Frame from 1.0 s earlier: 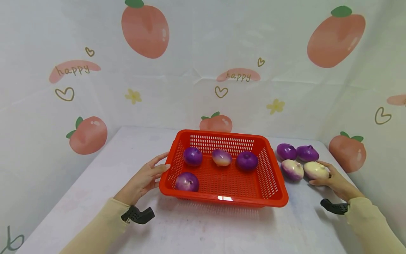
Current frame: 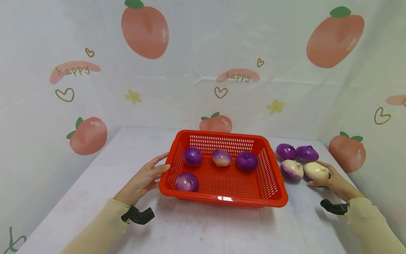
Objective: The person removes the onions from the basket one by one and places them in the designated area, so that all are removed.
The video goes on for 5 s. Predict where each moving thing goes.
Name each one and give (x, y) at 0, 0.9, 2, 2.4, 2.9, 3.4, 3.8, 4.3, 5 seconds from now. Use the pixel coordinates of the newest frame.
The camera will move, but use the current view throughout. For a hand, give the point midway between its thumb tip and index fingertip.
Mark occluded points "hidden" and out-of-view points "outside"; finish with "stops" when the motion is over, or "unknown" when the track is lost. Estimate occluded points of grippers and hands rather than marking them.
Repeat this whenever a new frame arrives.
purple and cream onion: (187, 183) (187, 183) (187, 183) (187, 183) (187, 183) (187, 183) (187, 183) (187, 182) (199, 161)
right hand: (315, 172) (315, 171) (330, 148) (291, 124) (208, 136) (185, 171) (183, 181) (185, 184) (193, 167)

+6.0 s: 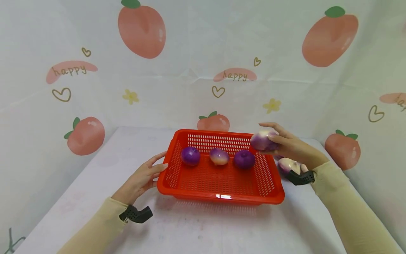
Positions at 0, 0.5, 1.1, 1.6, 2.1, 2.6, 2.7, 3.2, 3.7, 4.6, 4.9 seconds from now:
purple and cream onion: (265, 141) (297, 150) (298, 170) (294, 184) (294, 188) stops
right hand: (262, 131) (297, 148) (297, 171) (294, 184) (296, 187) stops

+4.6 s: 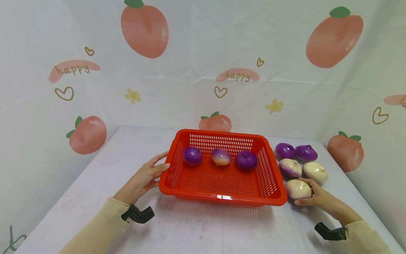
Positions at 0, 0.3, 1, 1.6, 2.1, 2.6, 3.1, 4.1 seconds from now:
right hand: (298, 191) (298, 190) (299, 191) (299, 192) (299, 192) (305, 186) (298, 145) (216, 147)

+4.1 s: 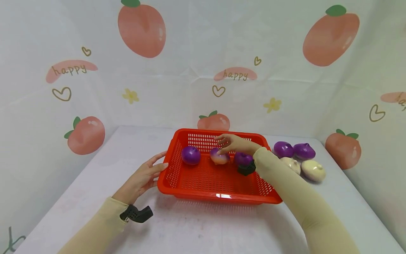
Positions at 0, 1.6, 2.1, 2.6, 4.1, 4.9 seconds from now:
cream onion with purple end: (219, 156) (262, 135) (321, 154) hidden hidden (326, 193)
right hand: (214, 147) (262, 133) (324, 152) unknown

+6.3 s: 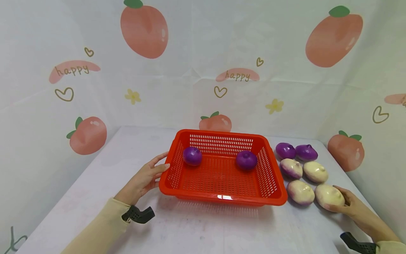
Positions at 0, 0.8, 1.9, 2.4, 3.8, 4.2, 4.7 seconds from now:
deep purple onion: (192, 157) (192, 157) (192, 157) (192, 157) (223, 133) (273, 147) (327, 179)
right hand: (331, 195) (341, 180) (199, 129) (191, 150) (220, 134) (270, 145) (327, 177)

